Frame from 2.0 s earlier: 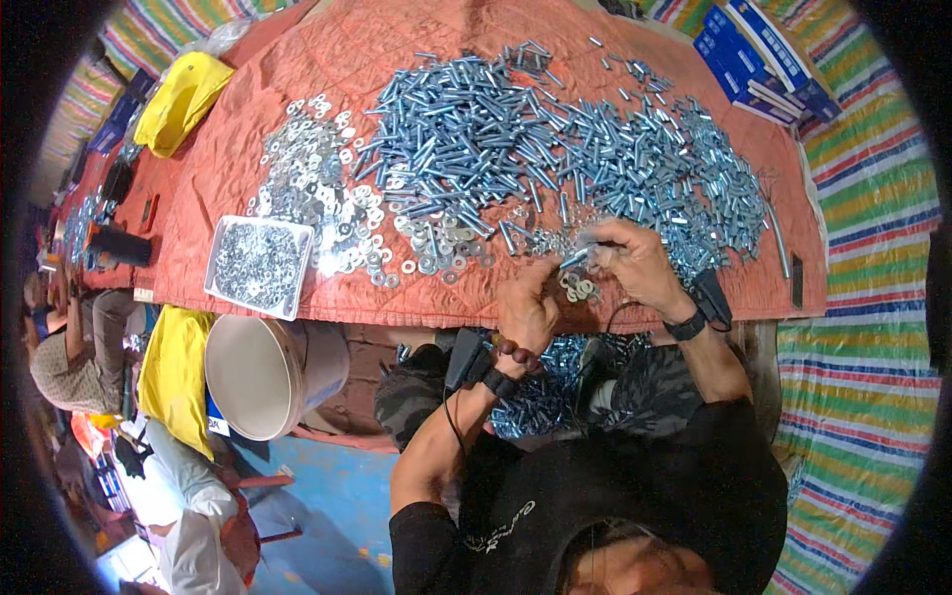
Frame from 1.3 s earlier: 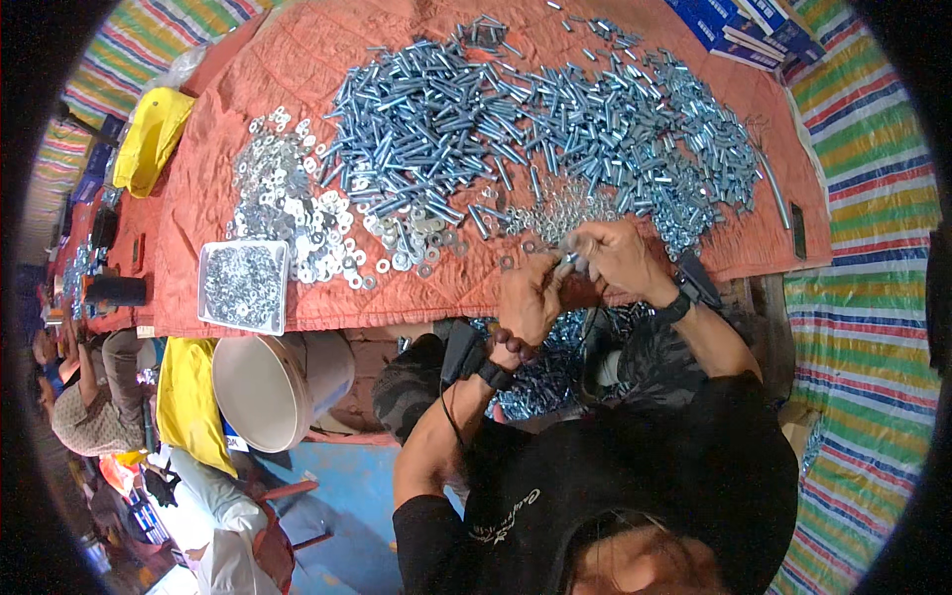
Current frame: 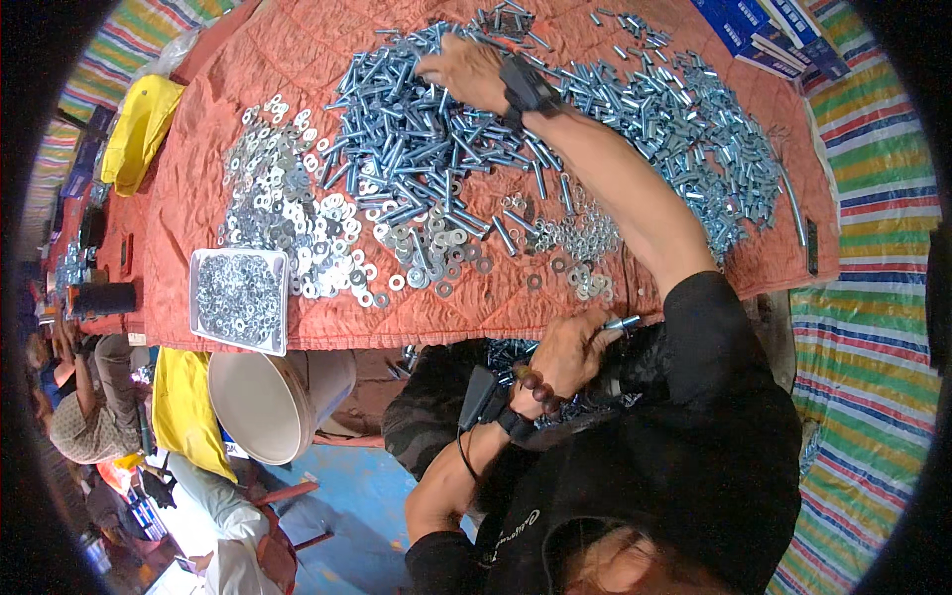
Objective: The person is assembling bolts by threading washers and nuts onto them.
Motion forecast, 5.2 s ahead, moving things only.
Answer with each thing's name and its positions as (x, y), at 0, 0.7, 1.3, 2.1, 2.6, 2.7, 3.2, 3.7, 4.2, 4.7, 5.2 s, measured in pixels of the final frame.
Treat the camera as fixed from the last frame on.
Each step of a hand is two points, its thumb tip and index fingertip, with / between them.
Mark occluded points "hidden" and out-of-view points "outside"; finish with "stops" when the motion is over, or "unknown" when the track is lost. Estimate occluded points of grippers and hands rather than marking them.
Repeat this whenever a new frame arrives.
blue zinc-plated bolt: (620, 323) (613, 318) (619, 308) (585, 259) (563, 252) (550, 244) (511, 242) (520, 243) (532, 249) (544, 251) (556, 259)
left hand: (614, 333)/(610, 327) (609, 325)/(608, 311) (614, 316)/(609, 307) (586, 270)/(588, 272) (564, 265)/(568, 263) (552, 258)/(558, 257) (515, 248)/(524, 252) (524, 256)/(530, 256) (538, 264)/(542, 262) (546, 267)/(549, 265) (560, 272)/(561, 270)
right hand: (430, 78)/(421, 67) (619, 151)/(622, 141) (607, 145)/(603, 129) (635, 207)/(630, 185) (640, 236)/(631, 211) (643, 236)/(638, 214) (596, 288)/(595, 274) (605, 254)/(602, 249) (607, 252)/(601, 243) (604, 257)/(597, 248) (599, 263)/(598, 250)

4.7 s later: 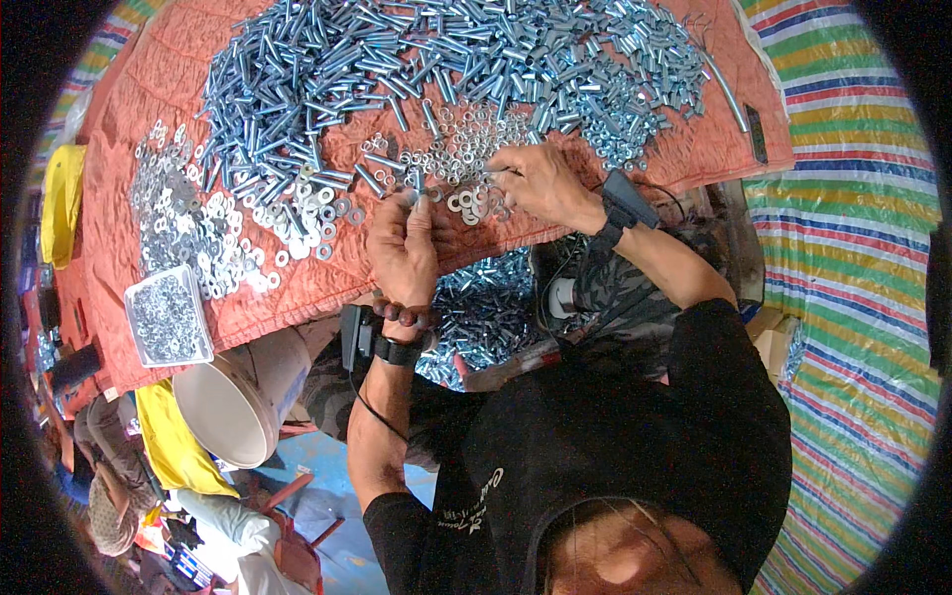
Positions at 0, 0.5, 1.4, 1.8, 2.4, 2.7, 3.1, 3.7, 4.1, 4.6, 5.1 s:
blue zinc-plated bolt: (418, 183) (435, 188) (461, 202) (470, 200) (405, 183) (369, 182) (442, 192) (486, 198) (478, 178) (518, 181) (525, 191)
flat silver washer: hidden (497, 175) (486, 176) (480, 176) (405, 182) (369, 182) (442, 192) (486, 196) (478, 178) (518, 183) hidden
small split lock washer: hidden hidden hidden hidden hidden (501, 160) (495, 159) (490, 191) hidden hidden hidden
small hex nut: hidden hidden hidden hidden hidden hidden hidden hidden hidden (596, 152) (535, 183)
left hand: (423, 199)/(430, 196) (442, 200)/(446, 197) (450, 216)/(454, 194) (460, 211)/(459, 200) (413, 196)/(420, 187) (382, 200)/(386, 186) (443, 205)/(443, 192) (485, 205)/(485, 192) (479, 192)/(482, 185) (517, 194)/(520, 188) (525, 202)/(524, 206)
right hand: (500, 174)/(493, 166) (494, 181)/(493, 168) (483, 179)/(465, 173) (484, 173)/(472, 174) (507, 161)/(501, 156) (506, 174)/(506, 161) (494, 169)/(491, 171) (517, 170)/(509, 175) (599, 153)/(599, 146) (597, 157)/(599, 149) (548, 190)/(550, 176)

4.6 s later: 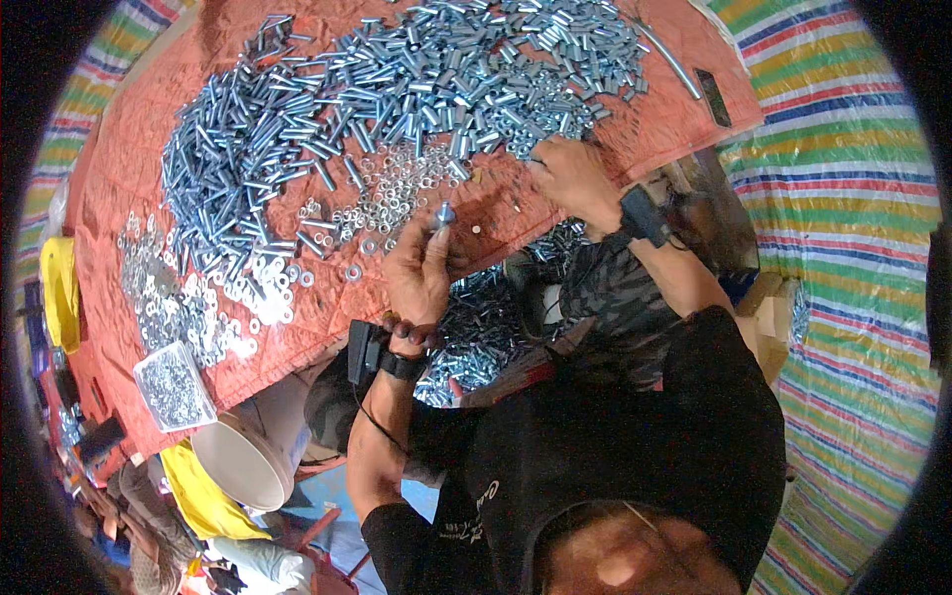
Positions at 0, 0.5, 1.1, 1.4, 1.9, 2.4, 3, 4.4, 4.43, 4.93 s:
blue zinc-plated bolt: (445, 216) (455, 223) (444, 220) (428, 218) (493, 265) hidden hidden hidden hidden hidden
blue zinc-plated bolt: (354, 174) (354, 174) (354, 174) (354, 174) (354, 174) hidden hidden (385, 219) (384, 221) (330, 242)
short metal sleeve: hidden hidden (458, 171) (458, 171) (458, 171) (444, 160) (463, 134) (394, 221) (393, 224) hidden
small hex nut: (533, 161) (459, 215) (448, 214) (431, 211) (503, 260) hidden hidden hidden hidden hidden
left hand: (444, 229)/(449, 221) (456, 235)/(458, 237) (432, 240)/(430, 234) (429, 236)/(424, 226) (480, 267)/(477, 259) (356, 190)/(346, 187) (355, 176)/(330, 159) (396, 228)/(383, 198) (393, 230)/(382, 202) (342, 246)/(350, 240)
right hand: (535, 166)/(536, 157) (473, 219)/(474, 204) (463, 213)/(476, 210) (473, 195)/(464, 231) (480, 173)/(485, 167) (448, 175)/(448, 170) (475, 140)/(450, 131) (407, 218)/(394, 206) (406, 221)/(391, 211) (363, 214)/(349, 206)

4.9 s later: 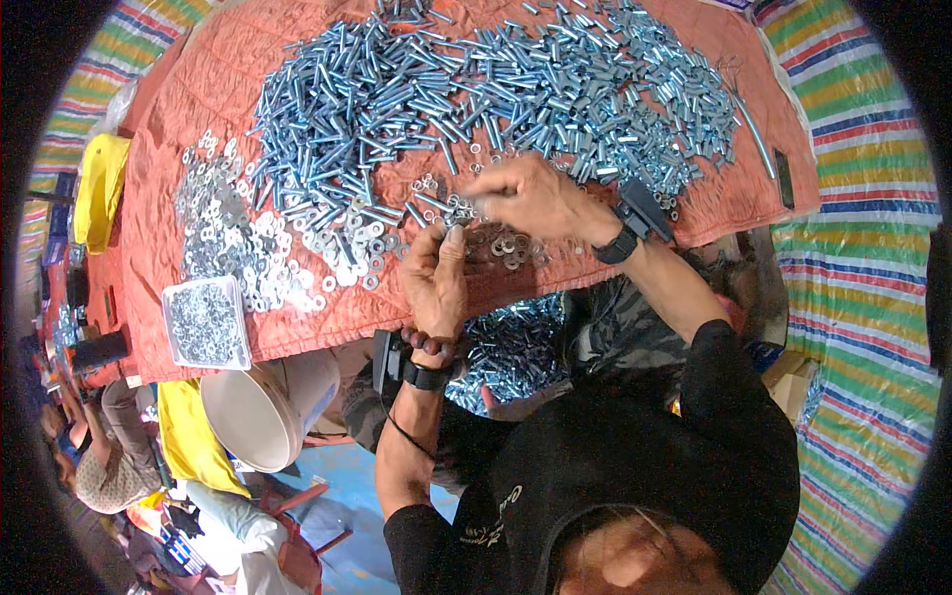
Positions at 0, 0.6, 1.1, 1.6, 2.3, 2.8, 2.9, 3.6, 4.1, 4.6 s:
blue zinc-plated bolt: (452, 222) (438, 215) (398, 214) (409, 214) (512, 241) (518, 253) (518, 253) (544, 251) stops
flat silver washer: hidden hidden (539, 257) (538, 257) (511, 238) (521, 243) (524, 244) (538, 250) (539, 243) hidden
small hex nut: hidden hidden hidden hidden hidden hidden hidden hidden (621, 198) (557, 240)
left hand: (458, 230)/(464, 225) (441, 227)/(446, 209) (397, 218)/(402, 204) (404, 217)/(414, 206) (511, 248)/(505, 230) (529, 257)/(524, 242) (528, 256)/(523, 240) (545, 257)/(542, 244) (547, 250)/(540, 239) (550, 258)/(546, 255)
right hand: (485, 205)/(470, 193) (514, 147)/(520, 151) (555, 238)/(543, 226) (548, 270)/(537, 250) (556, 230)/(547, 221) (541, 242)/(536, 236) (540, 240)/(535, 236) (614, 217)/(614, 205) (625, 212)/(626, 209) (568, 248)/(568, 234)

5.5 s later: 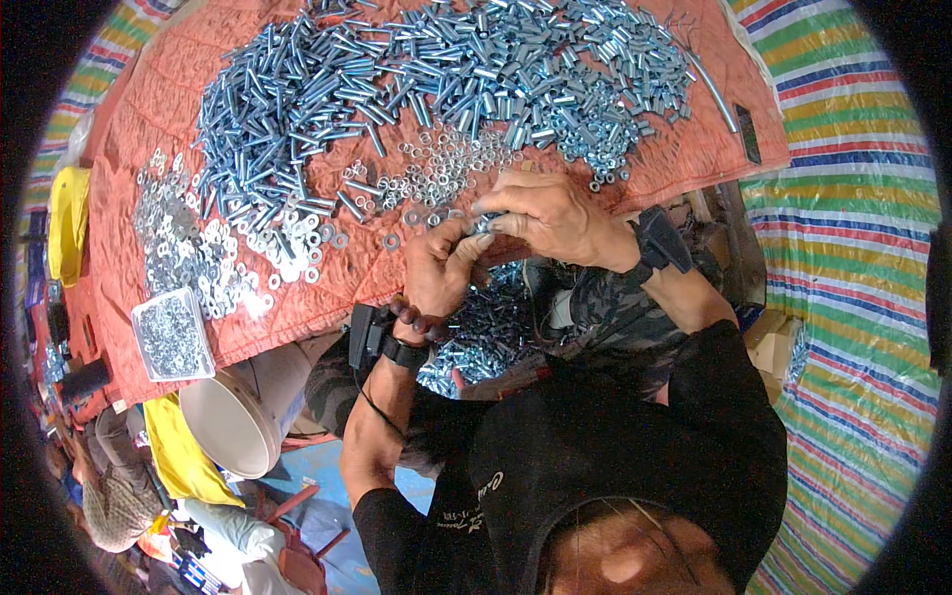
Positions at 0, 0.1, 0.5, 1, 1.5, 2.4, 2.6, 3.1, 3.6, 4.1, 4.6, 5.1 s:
blue zinc-plated bolt: (480, 226) (481, 228) (476, 219) (462, 211) (477, 226) (467, 216) (464, 218) (461, 223) hidden hidden hidden hidden
small hex nut: (488, 223) (489, 225) (483, 215) (465, 205) (483, 225) (475, 210) (472, 214) (465, 223) hidden hidden hidden hidden
left hand: (488, 237)/(488, 238) (491, 239)/(494, 242) (472, 231)/(466, 224) (465, 221)/(462, 208) (486, 239)/(490, 241) (461, 229)/(458, 211) (455, 233)/(456, 215) (466, 232)/(465, 224) (472, 243)/(469, 226) (479, 278)/(478, 262) (381, 207)/(370, 183) (373, 178)/(369, 165)
right hand: (496, 228)/(484, 205) (498, 229)/(484, 208) (491, 233)/(500, 213) (479, 244)/(485, 220) (493, 227)/(477, 208) (473, 225)/(475, 202) (470, 224)/(487, 208) (473, 231)/(468, 211) (472, 216)/(492, 205) (468, 126)/(480, 111) (463, 123)/(460, 116) (473, 150)/(458, 124)

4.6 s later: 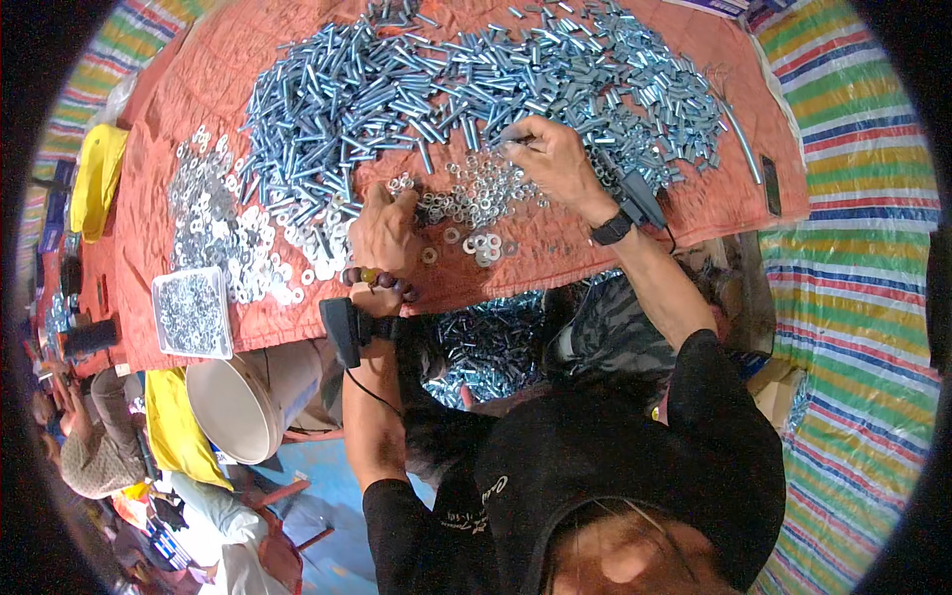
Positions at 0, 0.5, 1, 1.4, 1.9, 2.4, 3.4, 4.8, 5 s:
blue zinc-plated bolt: (413, 192) (415, 185) (440, 190) (439, 198) (464, 216) (477, 254) (450, 245) (413, 231) (419, 233)
short metal sleeve: (513, 140) (514, 159) (492, 189) (482, 198) (487, 209) hidden hidden hidden hidden
left hand: (422, 220)/(414, 195) (420, 190)/(418, 177) (427, 195)/(425, 170) (422, 200)/(426, 184) (446, 219)/(457, 224) (492, 260)/(489, 239) (447, 252)/(444, 235) (422, 240)/(428, 236) (427, 244)/(431, 237)
right hand: (510, 151)/(508, 143) (518, 179)/(507, 151) (499, 202)/(487, 186) (493, 209)/(484, 189) (501, 215)/(490, 190) (497, 242)/(493, 230) (448, 225)/(453, 222) (527, 201)/(528, 195) (525, 203)/(525, 197)

